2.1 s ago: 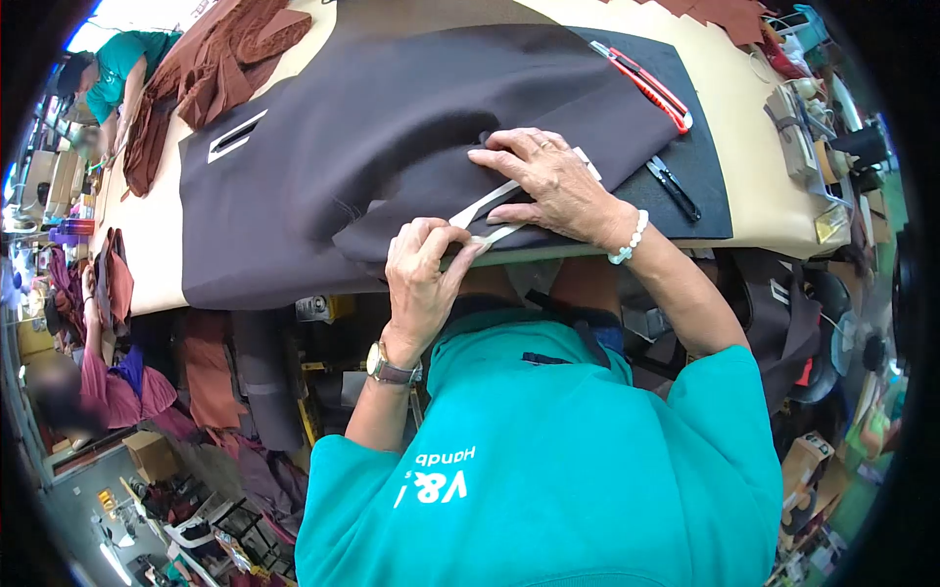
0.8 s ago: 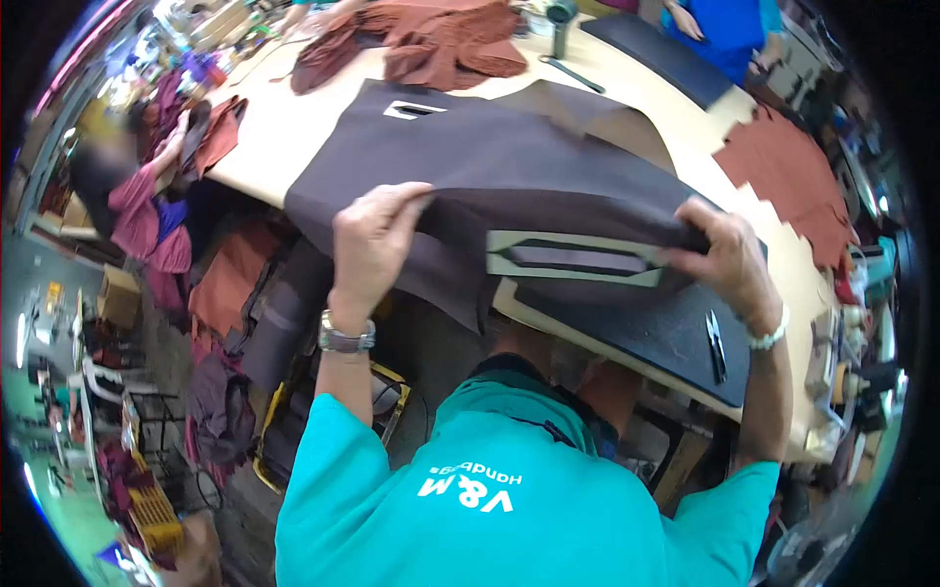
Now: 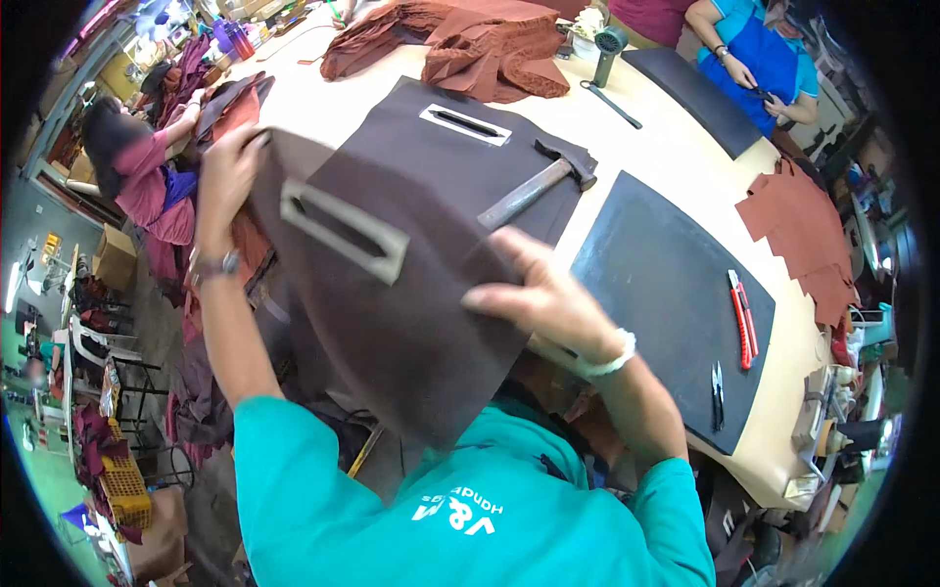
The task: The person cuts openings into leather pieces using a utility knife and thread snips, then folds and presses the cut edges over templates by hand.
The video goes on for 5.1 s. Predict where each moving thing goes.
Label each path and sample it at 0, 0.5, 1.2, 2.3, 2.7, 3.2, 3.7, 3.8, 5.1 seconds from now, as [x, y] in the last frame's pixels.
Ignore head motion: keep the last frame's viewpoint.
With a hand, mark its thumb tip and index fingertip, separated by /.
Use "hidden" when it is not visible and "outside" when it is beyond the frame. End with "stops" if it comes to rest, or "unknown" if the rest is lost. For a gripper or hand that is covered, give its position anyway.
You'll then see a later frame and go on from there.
dark brown leather piece with white slot template: [397, 301] [449, 216] [464, 206] stops
claw hammer: [532, 188] hidden hidden [625, 154] [499, 194] [540, 207] stops
left hand: [260, 135]/[263, 126] [405, 71]/[410, 58] [412, 77]/[413, 65] [499, 140]/[480, 115] [497, 147]/[480, 115] [473, 134]/[469, 105] [583, 149]/[582, 110] [621, 171]/[622, 131] [658, 213]/[669, 178]
right hand: [471, 298]/[466, 257] [569, 158]/[585, 133] [560, 156]/[585, 138] [680, 129]/[680, 77] [559, 163]/[558, 110] [765, 364]/[793, 359] outside outside outside

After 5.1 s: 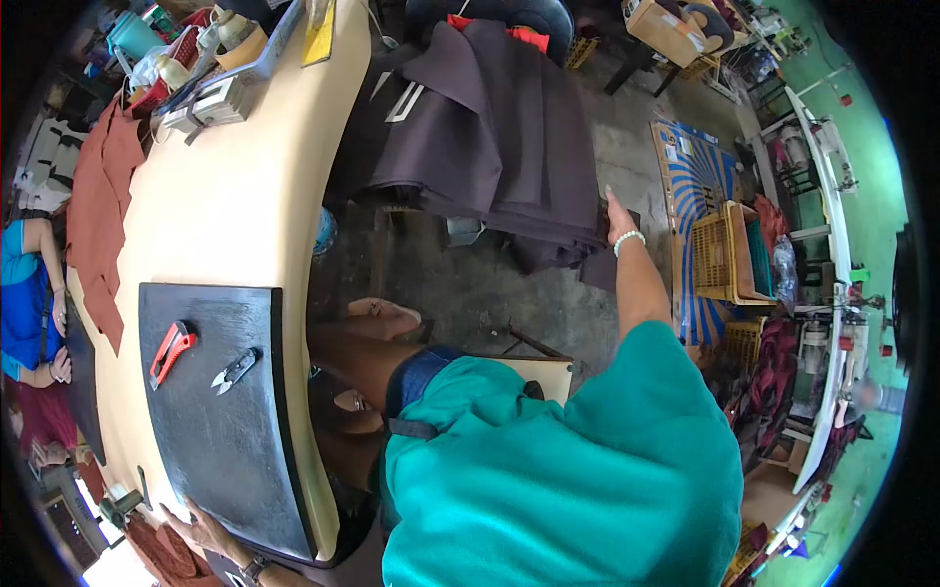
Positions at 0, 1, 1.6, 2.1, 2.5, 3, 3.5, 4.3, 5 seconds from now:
dark brown leather piece with white slot template: [558, 161] [593, 108] [280, 405] [186, 537] [275, 485] [270, 509] [270, 517] [283, 566] outside
left hand: [180, 499]/[156, 503] [159, 488]/[136, 489] [211, 477]/[185, 439] [256, 474]/[231, 445] [283, 466]/[262, 455] [286, 466]/[260, 474] [257, 489]/[255, 482] [292, 565]/[293, 559] outside
right hand: [605, 186]/[598, 204] [660, 76]/[646, 74] outside/[311, 574] [205, 524]/[209, 515] [229, 420]/[225, 413] [255, 474]/[255, 458] [243, 468]/[251, 459] [300, 563]/[291, 559] outside

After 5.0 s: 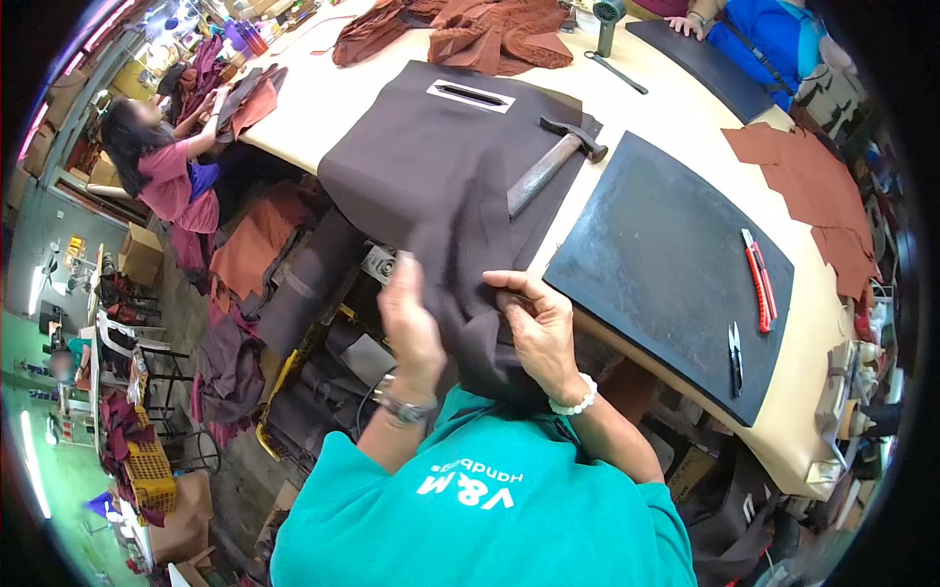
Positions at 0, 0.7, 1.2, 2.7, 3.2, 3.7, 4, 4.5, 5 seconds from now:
dark brown leather piece with white slot template: [470, 279] [484, 228] [563, 257] [582, 258] stops
red utility knife: [759, 280] [759, 280] [759, 280] [759, 274] [665, 242] [655, 235] [655, 235] [661, 216] [676, 263]
left hand: [400, 258]/[419, 241] [602, 146]/[602, 136] [638, 216]/[639, 173] [652, 276]/[628, 195] [647, 276]/[627, 202] [644, 275]/[627, 201] unknown
right hand: [499, 299]/[487, 286] [663, 305]/[680, 260] [673, 227]/[707, 226] [765, 291]/[781, 289] [672, 263]/[680, 228] [666, 256]/[669, 225] [667, 257]/[668, 225] [670, 229]/[667, 210] [691, 284]/[687, 257]

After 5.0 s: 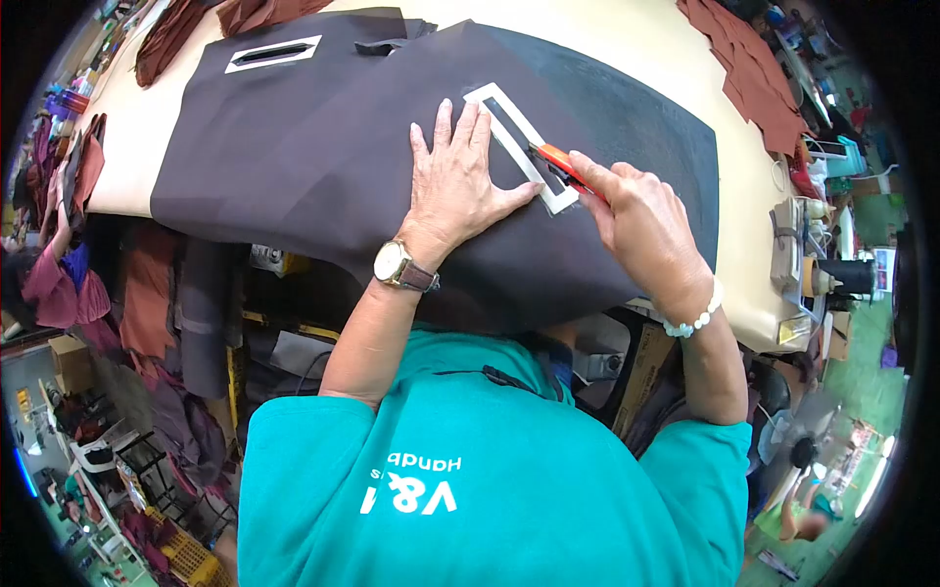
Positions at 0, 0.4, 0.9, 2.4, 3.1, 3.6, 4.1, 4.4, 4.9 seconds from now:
dark brown leather piece with white slot template: [433, 183] [433, 183] [442, 191] [486, 265] [497, 260] [503, 272] [513, 276] [522, 263] [529, 264]
red utility knife: [566, 169] [610, 218] [684, 171] [690, 191] stops
black thread snips: [644, 252] [644, 252] [644, 252] [550, 205] [560, 199] [577, 199] [580, 205] [574, 225] [575, 230]
left hand: [535, 187]/[480, 108] [531, 185]/[478, 99] [359, 149]/[320, 137] [465, 101]/[460, 93] [510, 130]/[487, 102] [539, 149]/[531, 122] [542, 149]/[532, 121] [548, 166]/[533, 131] [548, 181]/[539, 159]
right hand: [594, 191]/[579, 158] [622, 241]/[618, 202] [697, 189]/[703, 183] [559, 176]/[537, 173] [572, 174]/[562, 184] [588, 176]/[582, 185] [589, 189]/[585, 199] [592, 222]/[579, 236] [596, 232]/[579, 238]

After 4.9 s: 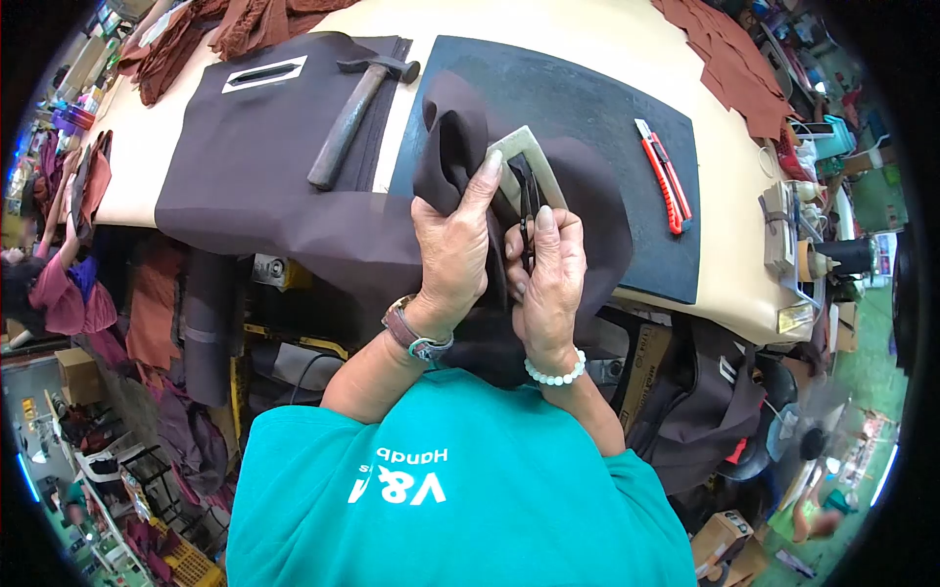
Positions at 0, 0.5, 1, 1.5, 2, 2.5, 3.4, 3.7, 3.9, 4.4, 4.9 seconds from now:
dark brown leather piece with white slot template: [492, 249] [502, 251] [507, 258] [497, 282] [498, 257] [450, 158] [334, 160] [470, 159] [473, 143] [475, 146] [479, 147]
black thread snips: [526, 208] [541, 215] [584, 234] [560, 243] [615, 129] [572, 233] [597, 199] [584, 226] [585, 218] [599, 217] [586, 231]
left hand: [496, 165]/[488, 146] [511, 174]/[502, 147] [521, 160]/[514, 133] [550, 196]/[549, 147] [528, 161]/[530, 129] [463, 172]/[468, 15] [436, 92]/[409, 94] [570, 128]/[578, 133] [567, 130]/[578, 136] [582, 150]/[591, 153] [574, 149]/[581, 154]
right hand: [551, 211]/[538, 220] [556, 209]/[558, 217] [587, 242]/[595, 218] [583, 213]/[570, 192] [600, 132]/[589, 126] [561, 234]/[560, 212] [611, 201]/[589, 177] [605, 215]/[587, 200] [608, 204]/[594, 200] [613, 199]/[618, 198] [608, 227]/[594, 232]

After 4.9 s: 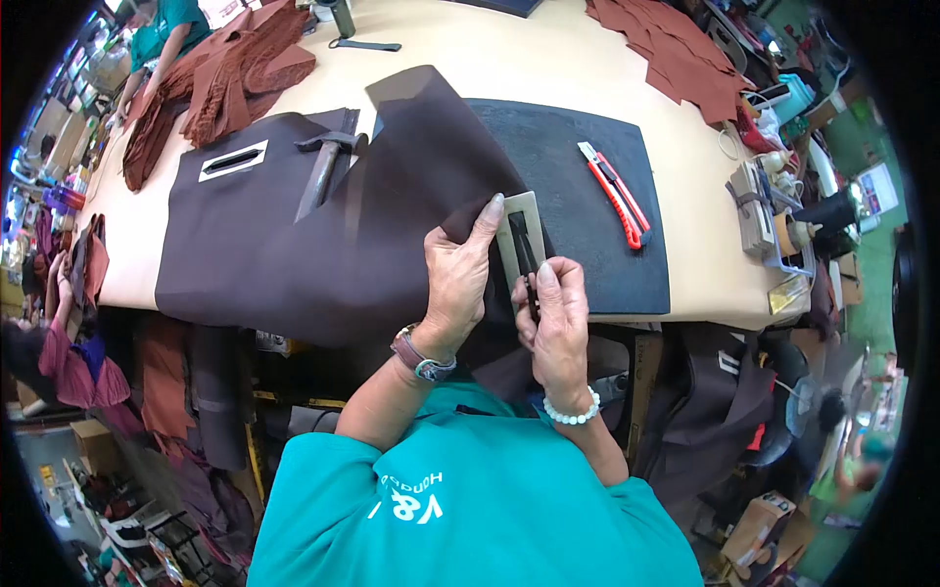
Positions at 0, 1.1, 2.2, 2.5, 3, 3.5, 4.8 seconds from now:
dark brown leather piece with white slot template: [411, 220] [419, 245] [428, 280] [410, 261] [420, 271] [433, 283] [429, 275]
black thread snips: [527, 274] [543, 264] [603, 279] stops
left hand: [497, 202]/[508, 203] [516, 216]/[519, 229] [501, 228]/[508, 225] [466, 190]/[477, 187] [275, 215]/[258, 205] [503, 258]/[507, 248] [467, 236]/[467, 218]
right hand: [546, 267]/[537, 273] [557, 271]/[563, 270] [518, 198]/[521, 199] [503, 231]/[510, 198] [543, 268]/[537, 220] [535, 270]/[535, 230] [528, 253]/[552, 202]

